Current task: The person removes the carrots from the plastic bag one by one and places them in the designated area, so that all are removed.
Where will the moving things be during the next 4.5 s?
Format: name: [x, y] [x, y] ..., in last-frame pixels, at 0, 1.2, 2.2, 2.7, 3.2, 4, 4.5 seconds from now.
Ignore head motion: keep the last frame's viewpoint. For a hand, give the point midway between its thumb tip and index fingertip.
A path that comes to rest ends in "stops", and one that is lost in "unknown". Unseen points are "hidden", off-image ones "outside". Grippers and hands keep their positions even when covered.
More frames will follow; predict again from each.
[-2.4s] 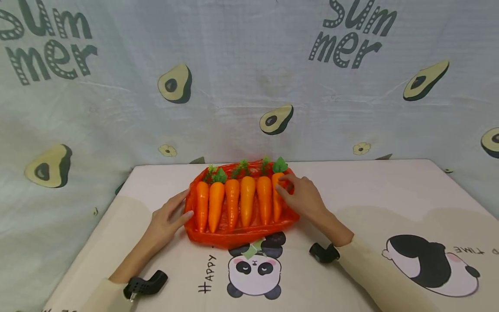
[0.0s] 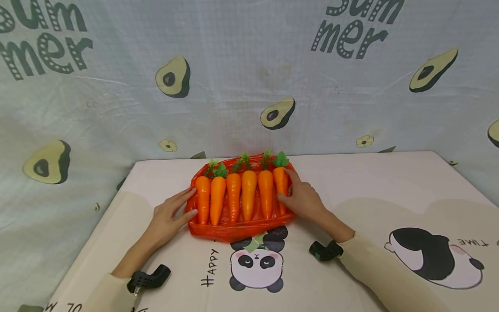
orange toy carrot with broad leaves: [281, 186] [285, 174] [306, 164] [316, 165] [320, 169] [320, 180] [319, 181]
right hand: [279, 183] [285, 170] [306, 160] [316, 161] [320, 165] [320, 175] [318, 178]

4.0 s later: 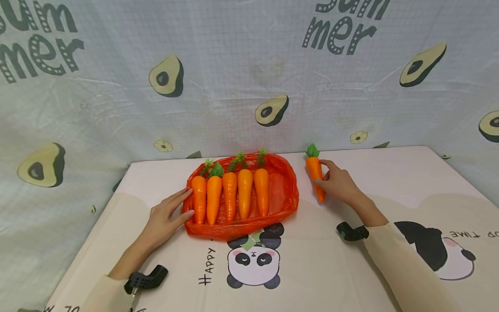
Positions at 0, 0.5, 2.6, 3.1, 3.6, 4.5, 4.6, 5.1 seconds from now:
right hand: [316, 171] [314, 174] [309, 176] [309, 175] [308, 175] [309, 172] [308, 169] [290, 165]

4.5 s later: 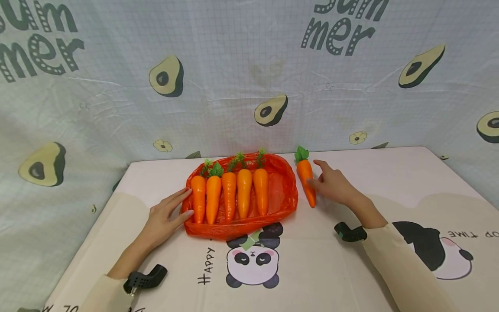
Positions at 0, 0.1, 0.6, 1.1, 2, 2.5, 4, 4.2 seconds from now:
right hand: [308, 172] [307, 170] [289, 165] [271, 168] [259, 178] [257, 184] [260, 180] [261, 178]

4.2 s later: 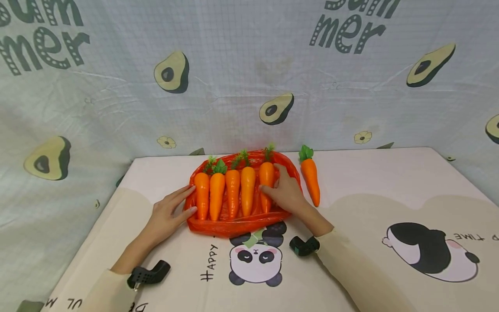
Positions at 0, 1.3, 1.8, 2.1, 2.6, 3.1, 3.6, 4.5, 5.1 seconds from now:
orange toy carrot with feathery leaves: [267, 183] [301, 155] [318, 153] [324, 154] [330, 160] [331, 167] [328, 174] [328, 178] [327, 178]
right hand: [265, 176] [301, 146] [318, 144] [325, 144] [329, 151] [329, 159] [325, 166] [325, 172] [325, 173]

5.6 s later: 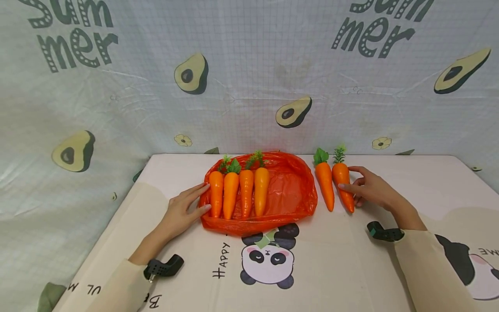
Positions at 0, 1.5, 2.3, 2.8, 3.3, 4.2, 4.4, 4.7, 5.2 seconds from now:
right hand: [340, 178] [345, 166] [302, 163] [282, 167] [268, 172] [261, 178] [261, 180] stops

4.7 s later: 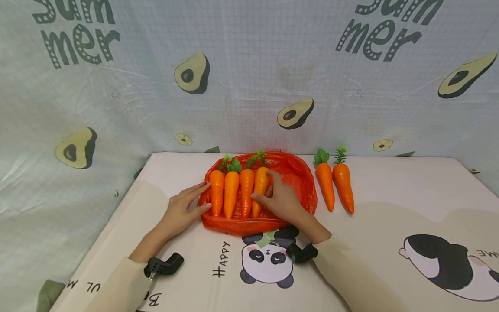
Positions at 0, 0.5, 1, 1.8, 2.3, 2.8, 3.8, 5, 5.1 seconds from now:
yellow-orange toy carrot: [260, 187] [261, 187] [261, 187] [262, 185] [263, 185] [266, 178] [292, 168] [330, 170] [334, 170]
right hand: [257, 184] [257, 184] [258, 184] [260, 184] [262, 183] [265, 176] [291, 170] [330, 171] [334, 172]

